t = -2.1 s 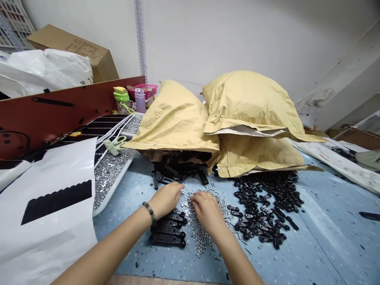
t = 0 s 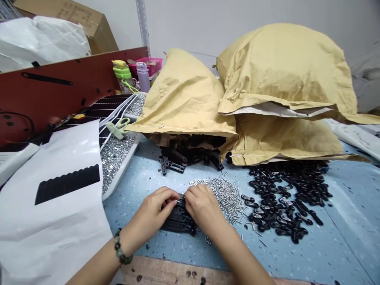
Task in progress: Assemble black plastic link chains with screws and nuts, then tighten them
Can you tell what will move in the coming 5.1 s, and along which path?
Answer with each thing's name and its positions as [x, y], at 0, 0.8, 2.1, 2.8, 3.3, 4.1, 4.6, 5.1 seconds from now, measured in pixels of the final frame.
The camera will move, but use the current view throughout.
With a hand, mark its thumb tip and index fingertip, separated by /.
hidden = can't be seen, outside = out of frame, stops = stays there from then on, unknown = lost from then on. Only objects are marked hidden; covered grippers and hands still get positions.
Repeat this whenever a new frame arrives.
left hand: [176, 200]/[181, 201] [185, 201]/[188, 211] [227, 183]/[228, 190] [169, 213]/[171, 214] [175, 223]/[178, 227] [203, 207]/[209, 203] [220, 195]/[223, 185] [180, 238]/[179, 194]
right hand: [187, 198]/[186, 202] [232, 188]/[231, 183] [245, 200]/[242, 199] [184, 213]/[178, 217] [186, 215]/[181, 214] [230, 197]/[225, 196] [214, 228]/[209, 224] [187, 234]/[182, 242]

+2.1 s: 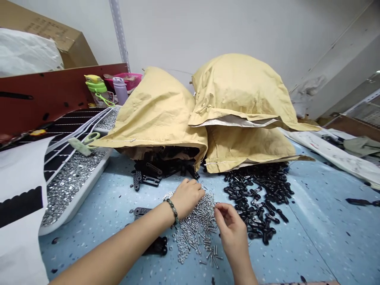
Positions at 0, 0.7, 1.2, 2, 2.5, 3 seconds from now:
left hand: [201, 194]/[202, 200] [133, 236]/[137, 237] [142, 246]/[145, 251] [173, 222]/[179, 217] [191, 207]/[195, 197] [149, 264]/[150, 212]
right hand: [215, 210]/[213, 208] [155, 232]/[148, 238] [157, 234]/[150, 234] [203, 208]/[200, 208] [184, 245]/[179, 242] [157, 257]/[151, 268]

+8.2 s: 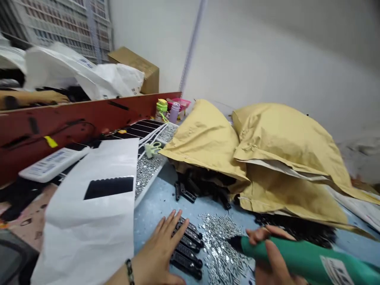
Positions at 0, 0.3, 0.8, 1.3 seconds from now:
green electric screwdriver: [300, 258] [272, 237] [244, 230] [259, 239]
left hand: outside/[189, 219] [187, 276]/[194, 221] [187, 268]/[194, 221] [189, 264]/[193, 222]
right hand: [268, 241]/[271, 233] [237, 217]/[238, 213] [214, 215]/[215, 213] [225, 225]/[224, 221]

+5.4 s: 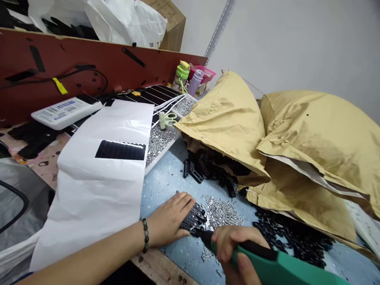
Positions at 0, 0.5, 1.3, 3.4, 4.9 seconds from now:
white backing sheet: [104, 176] [104, 176] [104, 176] [104, 176] [114, 161]
row of black adhesive strips: [121, 150] [121, 150] [121, 150] [121, 150] [122, 164]
left hand: [189, 236]/[197, 202] [191, 233]/[198, 201] [191, 235]/[198, 201] [190, 234]/[197, 204] [70, 173]/[96, 160]

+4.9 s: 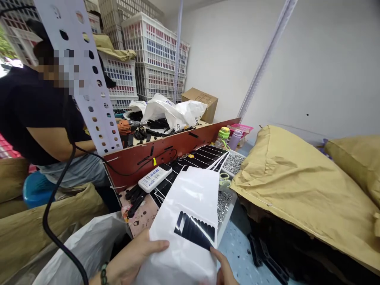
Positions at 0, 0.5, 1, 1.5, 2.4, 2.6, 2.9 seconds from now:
white backing sheet: [187, 226] [187, 208] [191, 210] [186, 214] [180, 213] [177, 221] [180, 215]
row of black adhesive strips: [195, 231] [188, 223] [193, 224] [194, 214] [198, 194] [200, 194] [187, 198]

